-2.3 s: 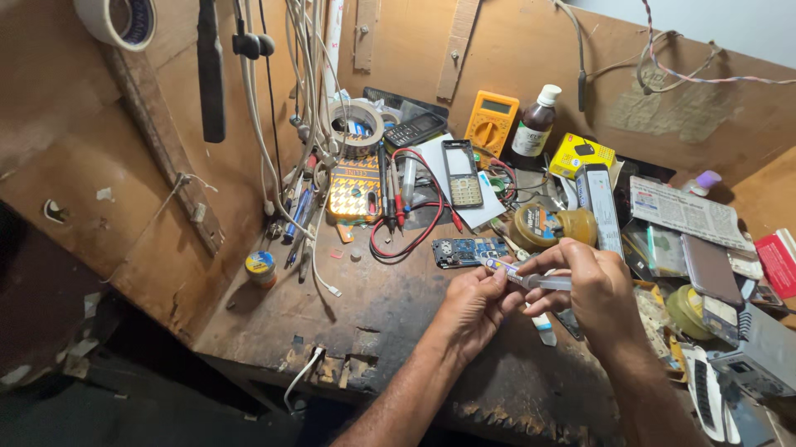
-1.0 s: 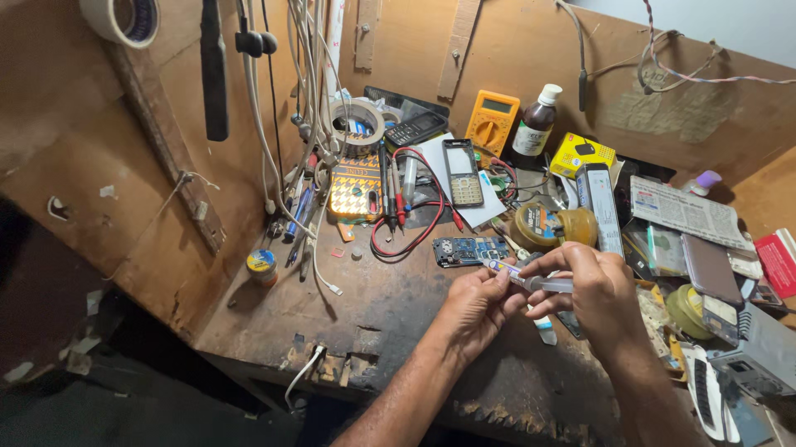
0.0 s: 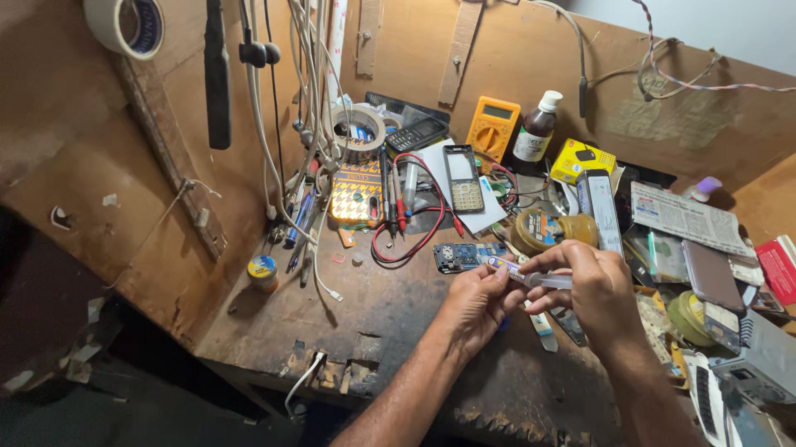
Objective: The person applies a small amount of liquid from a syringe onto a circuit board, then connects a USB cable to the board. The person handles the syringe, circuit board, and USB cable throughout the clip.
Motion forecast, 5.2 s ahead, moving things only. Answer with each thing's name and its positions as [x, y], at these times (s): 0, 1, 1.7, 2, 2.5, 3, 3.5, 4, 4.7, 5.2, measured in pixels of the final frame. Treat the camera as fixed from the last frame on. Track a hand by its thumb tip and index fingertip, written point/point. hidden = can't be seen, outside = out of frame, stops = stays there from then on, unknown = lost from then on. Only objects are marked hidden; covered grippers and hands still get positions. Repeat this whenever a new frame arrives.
clear syringe with labeled barrel: [531, 279] [523, 269] [524, 270] [523, 269] [525, 273] [524, 270] [523, 275] stops
left hand: [502, 266]/[514, 263] [497, 258]/[511, 257] [498, 259]/[512, 257] [497, 258]/[510, 254] [499, 261]/[513, 258] [496, 259]/[509, 253] [499, 258]/[514, 258] [489, 260]/[499, 254] stops
right hand: [570, 247]/[533, 266] [559, 235]/[523, 256] [561, 237]/[523, 257] [559, 236]/[521, 256] [561, 240]/[525, 260] [558, 236]/[522, 256] [558, 240]/[521, 263] [550, 236]/[513, 261] stops

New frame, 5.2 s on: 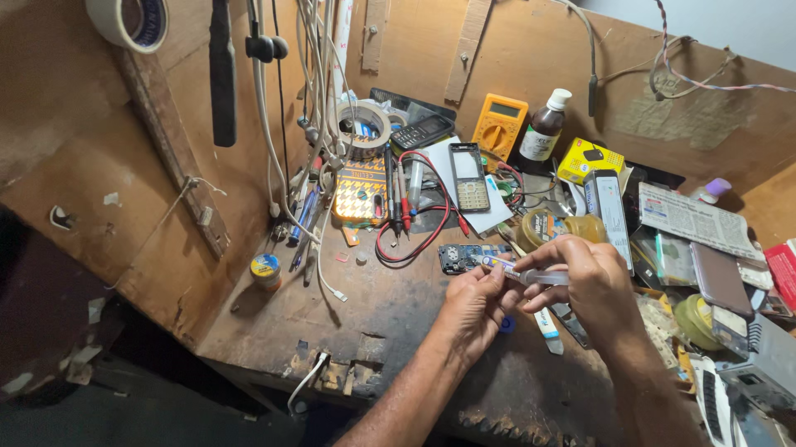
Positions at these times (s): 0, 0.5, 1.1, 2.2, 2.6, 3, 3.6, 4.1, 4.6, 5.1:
clear syringe with labeled barrel: [526, 277] [524, 276] [530, 280] [532, 285] [534, 287] [535, 290] [531, 281] [531, 287] stops
left hand: [499, 265]/[511, 260] [496, 264]/[508, 259] [502, 266]/[516, 264] [502, 271]/[515, 267] [503, 275]/[517, 272] [504, 276]/[516, 272] [502, 270]/[514, 266] [503, 275]/[517, 269] [503, 277]/[515, 269] [505, 277]/[518, 276]
right hand: [564, 242]/[523, 267] [562, 239]/[520, 267] [569, 246]/[528, 270] [572, 247]/[531, 271] [575, 248]/[531, 275] [574, 251]/[532, 277] [570, 244]/[529, 269] [570, 252]/[530, 276] stops

